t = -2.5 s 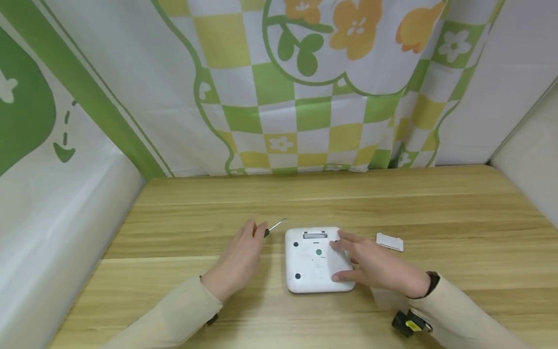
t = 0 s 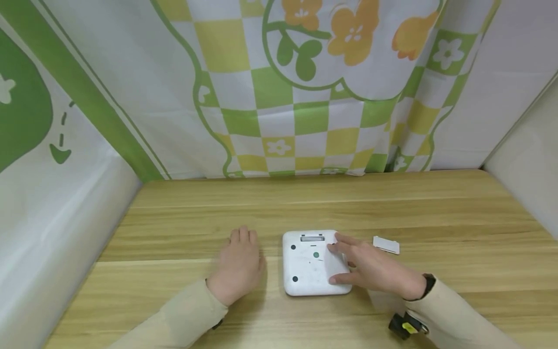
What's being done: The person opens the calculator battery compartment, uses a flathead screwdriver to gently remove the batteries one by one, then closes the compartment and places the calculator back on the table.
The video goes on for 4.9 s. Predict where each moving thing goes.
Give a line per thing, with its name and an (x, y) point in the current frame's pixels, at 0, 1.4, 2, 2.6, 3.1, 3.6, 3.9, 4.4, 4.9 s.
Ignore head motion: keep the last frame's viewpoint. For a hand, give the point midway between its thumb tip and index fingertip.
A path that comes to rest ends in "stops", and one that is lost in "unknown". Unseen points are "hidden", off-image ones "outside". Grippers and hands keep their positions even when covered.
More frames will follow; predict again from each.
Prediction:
left hand: (251, 247) (295, 265) stops
right hand: (321, 260) (320, 260) (303, 242) (294, 238) stops

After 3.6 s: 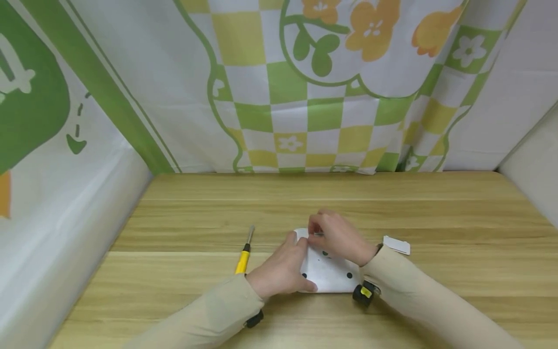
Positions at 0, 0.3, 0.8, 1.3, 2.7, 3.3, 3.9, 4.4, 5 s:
gray battery: hidden hidden hidden hidden (331, 228) (355, 230) (369, 245) (373, 251) (378, 259)
right hand: (302, 236) (302, 236) (305, 236) (304, 235) (312, 226) (336, 230) (354, 244) (362, 255) (365, 257)

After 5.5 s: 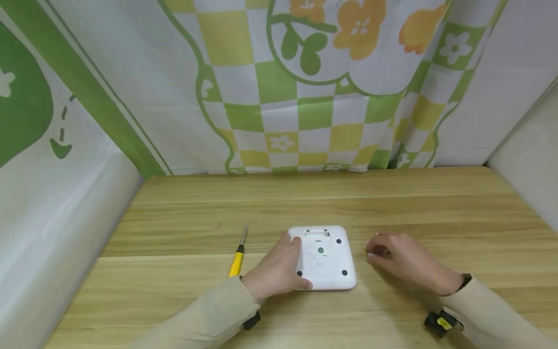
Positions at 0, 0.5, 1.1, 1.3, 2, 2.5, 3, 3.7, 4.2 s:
white battery cover: hidden (389, 243) (388, 240) (388, 240) (379, 236) (366, 230) (346, 232) (328, 231) (320, 235)
right hand: (358, 253) (367, 242) (373, 240) (373, 240) (366, 237) (355, 232) (336, 234) (318, 234) (308, 238)

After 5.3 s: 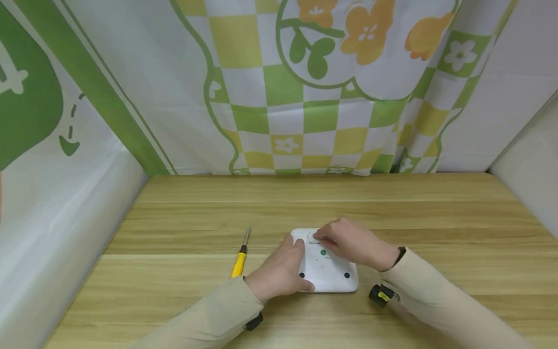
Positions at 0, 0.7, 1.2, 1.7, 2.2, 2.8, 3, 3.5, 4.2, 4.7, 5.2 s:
white calculator: (323, 260) (324, 260) (324, 260) (323, 260) (323, 260) (323, 260) (323, 260) (326, 257) (331, 257) (332, 256) (331, 251)
white battery cover: (319, 238) (317, 238) (318, 238) (318, 237) (321, 237) (321, 237) (321, 237) (325, 234) (330, 234) stops
left hand: (300, 263) (300, 263) (300, 262) (300, 262) (300, 259) (290, 245) (285, 239) (287, 238) (297, 236) (305, 239) (313, 238)
right hand: (309, 239) (309, 239) (314, 244) (316, 245) (321, 249) (322, 249) (320, 249) (319, 239) (319, 240) (321, 239) (323, 233)

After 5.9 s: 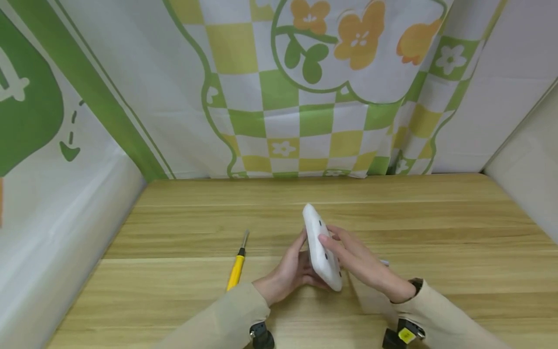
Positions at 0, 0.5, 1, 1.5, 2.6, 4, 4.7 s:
white calculator: (323, 248) (318, 248) (316, 248) (318, 249) (314, 250) (312, 253) (312, 254)
left hand: (309, 234) (308, 238) (309, 238) (306, 244) (284, 243) (283, 249) (282, 251)
right hand: (315, 229) (315, 228) (316, 225) (324, 222) (330, 226) (325, 241) (325, 243)

